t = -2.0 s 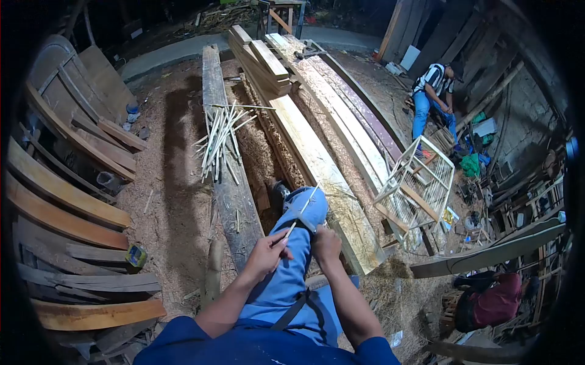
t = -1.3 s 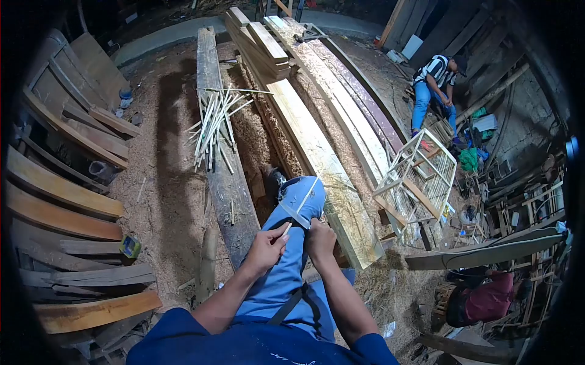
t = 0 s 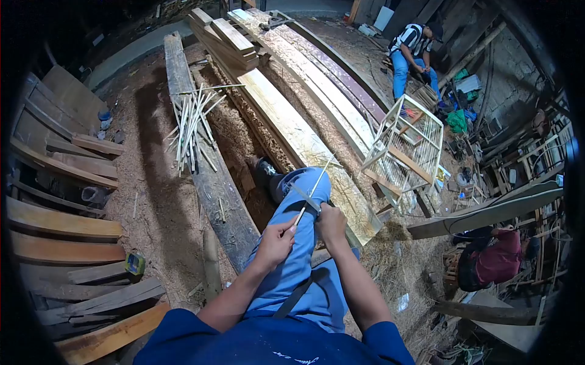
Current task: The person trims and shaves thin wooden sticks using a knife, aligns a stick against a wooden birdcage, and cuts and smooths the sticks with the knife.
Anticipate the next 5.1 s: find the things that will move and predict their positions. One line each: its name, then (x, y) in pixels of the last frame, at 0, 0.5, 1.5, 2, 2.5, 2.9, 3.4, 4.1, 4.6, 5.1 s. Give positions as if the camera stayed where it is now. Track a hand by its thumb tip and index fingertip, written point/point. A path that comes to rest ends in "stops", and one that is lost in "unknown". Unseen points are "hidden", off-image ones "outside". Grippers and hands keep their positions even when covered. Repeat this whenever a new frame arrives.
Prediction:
thin wooden stick: (311, 195) (312, 186) (313, 192) (309, 195) (307, 192) (308, 185) (299, 189) (300, 191) (301, 188) (296, 200)
steel-bladed knife: (313, 203) (309, 204) (310, 207) (314, 205) (310, 197) (308, 199) (308, 191) (310, 190) (301, 198) (310, 190)
left hand: (295, 227)/(300, 217) (299, 214)/(301, 204) (301, 226)/(302, 213) (296, 232)/(297, 221) (298, 218)/(299, 211) (297, 214)/(299, 206) (288, 216)/(291, 209) (284, 227)/(287, 218) (290, 209)/(293, 203) (280, 236)/(282, 226)

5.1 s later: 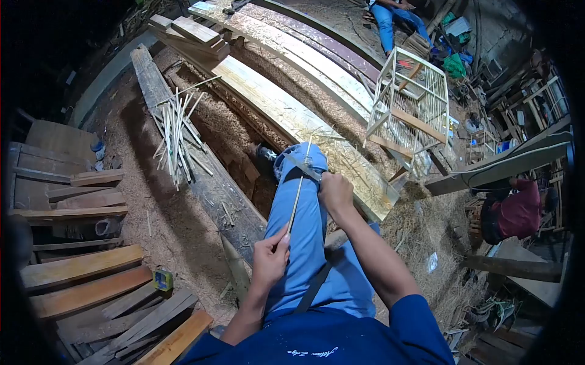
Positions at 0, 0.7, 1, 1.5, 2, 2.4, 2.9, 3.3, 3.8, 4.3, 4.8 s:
thin wooden stick: (298, 193) (299, 208) (290, 227) (311, 194) (308, 202) (307, 217) (298, 210) (303, 205) (303, 209) (300, 221) (304, 212)
steel-bladed knife: (313, 174) (316, 182) (332, 170) (315, 185) (316, 189) (325, 178) (317, 179) (317, 187) (318, 181) (331, 173) (322, 190)
left hand: (289, 236)/(289, 224) (282, 255)/(285, 242) (268, 272)/(272, 260) (295, 229)/(300, 219) (290, 245)/(295, 234) (287, 260)/(291, 249) (279, 255)/(284, 245) (284, 248)/(291, 240) (286, 253)/(292, 243) (282, 263)/(290, 255) (284, 254)/(292, 248)
right hand: (322, 187)/(325, 186) (332, 193)/(332, 192) (343, 182)/(344, 182) (329, 196)/(331, 195) (333, 194)/(332, 195) (338, 189)/(337, 189) (329, 192)/(330, 188) (332, 195)/(332, 196) (335, 189)/(334, 187) (341, 182)/(340, 179) (334, 200)/(335, 198)

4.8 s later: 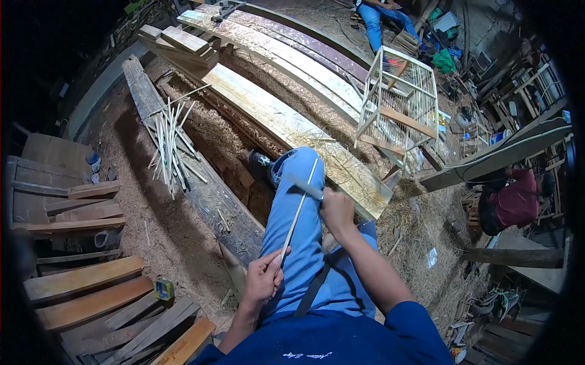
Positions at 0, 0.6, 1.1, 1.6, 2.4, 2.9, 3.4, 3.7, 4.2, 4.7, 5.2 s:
thin wooden stick: (297, 214) (296, 213) (297, 215) (298, 211) (296, 232) (307, 181) (310, 176) (309, 173) (309, 174) (304, 190) (314, 180)
steel-bladed knife: (314, 192) (304, 211) (317, 183) (305, 202) (327, 176) (313, 194) (307, 200) (308, 199) (309, 194) (321, 182) (310, 195)
left hand: (280, 257)/(288, 250) (278, 254)/(290, 249) (278, 255)/(292, 252) (281, 254)/(294, 251) (275, 280)/(288, 277) (294, 215)/(299, 208) (300, 209)/(304, 214) (297, 210)/(303, 208) (298, 213)/(303, 205) (294, 221)/(299, 212) (306, 210)/(305, 202)
right hand: (327, 201)/(328, 199) (318, 220)/(319, 213) (329, 196)/(331, 193) (320, 211)/(321, 207) (334, 185)/(335, 183) (325, 207)/(326, 204) (323, 209)/(323, 208) (322, 208)/(323, 205) (325, 200)/(325, 200) (331, 191)/(331, 190) (323, 205)/(325, 202)

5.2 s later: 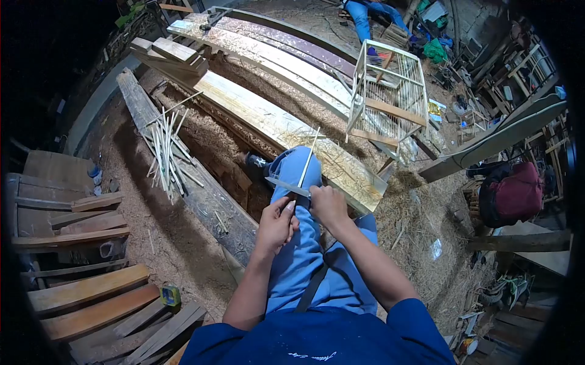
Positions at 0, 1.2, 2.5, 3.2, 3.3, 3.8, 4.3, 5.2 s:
thin wooden stick: (303, 175) (290, 167) (286, 204) (300, 169) (300, 169) (290, 197) (299, 174) (291, 180)
steel-bladed knife: (301, 191) (293, 192) (309, 178) (303, 188) (304, 189) (310, 171) (308, 185) (305, 186)
left hand: (295, 205)/(296, 198) (283, 201)/(283, 194) (271, 249)/(275, 234) (292, 204)/(293, 193) (291, 207)/(294, 195) (279, 239)/(283, 227) (292, 209)/(295, 196) (279, 222)/(283, 212)
right hand: (315, 200)/(316, 197) (308, 202)/(308, 197) (320, 189)/(320, 189) (315, 199)/(317, 196) (316, 198)/(317, 195) (322, 185)/(322, 186) (319, 194)/(320, 193) (318, 199)/(319, 196)

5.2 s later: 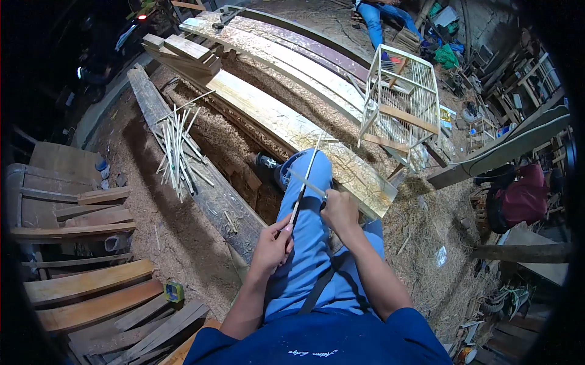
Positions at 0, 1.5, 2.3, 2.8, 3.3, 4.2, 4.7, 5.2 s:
thin wooden stick: (304, 183) (306, 196) (305, 186) (292, 228) (305, 204) (315, 179) (310, 188) (306, 189)
left hand: (291, 225)/(295, 215) (295, 238)/(298, 229) (293, 232)/(296, 223) (278, 266)/(283, 258) (289, 242)/(294, 234) (303, 214)/(305, 207) (297, 230)/(300, 222) (293, 229)/(296, 219)

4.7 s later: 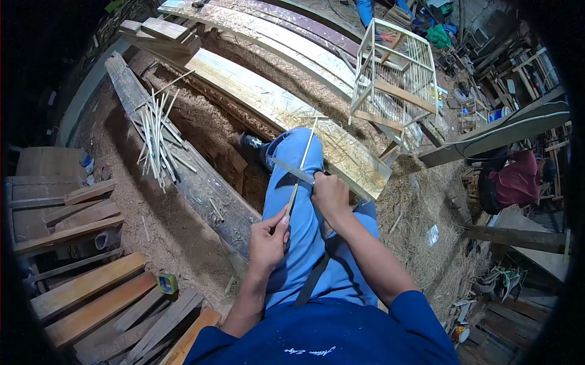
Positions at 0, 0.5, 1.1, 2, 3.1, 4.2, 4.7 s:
thin wooden stick: (300, 172) (295, 174) (300, 169) (301, 170) (297, 199) (294, 189) (294, 190)
steel-bladed knife: (304, 176) (306, 174) (304, 180) (299, 193) (324, 161) (290, 212) (290, 204)
left hand: (287, 219)/(291, 209) (283, 218)/(286, 206) (288, 219)/(288, 205) (288, 210)/(291, 200) (283, 249)/(285, 234) (280, 239)/(285, 228) (279, 242)/(284, 230)
right hand: (319, 189)/(320, 186) (319, 186)/(321, 183) (319, 189)/(320, 187) (315, 205)/(318, 200) (337, 173)/(338, 172) (301, 230)/(292, 208) (303, 220)/(296, 202)

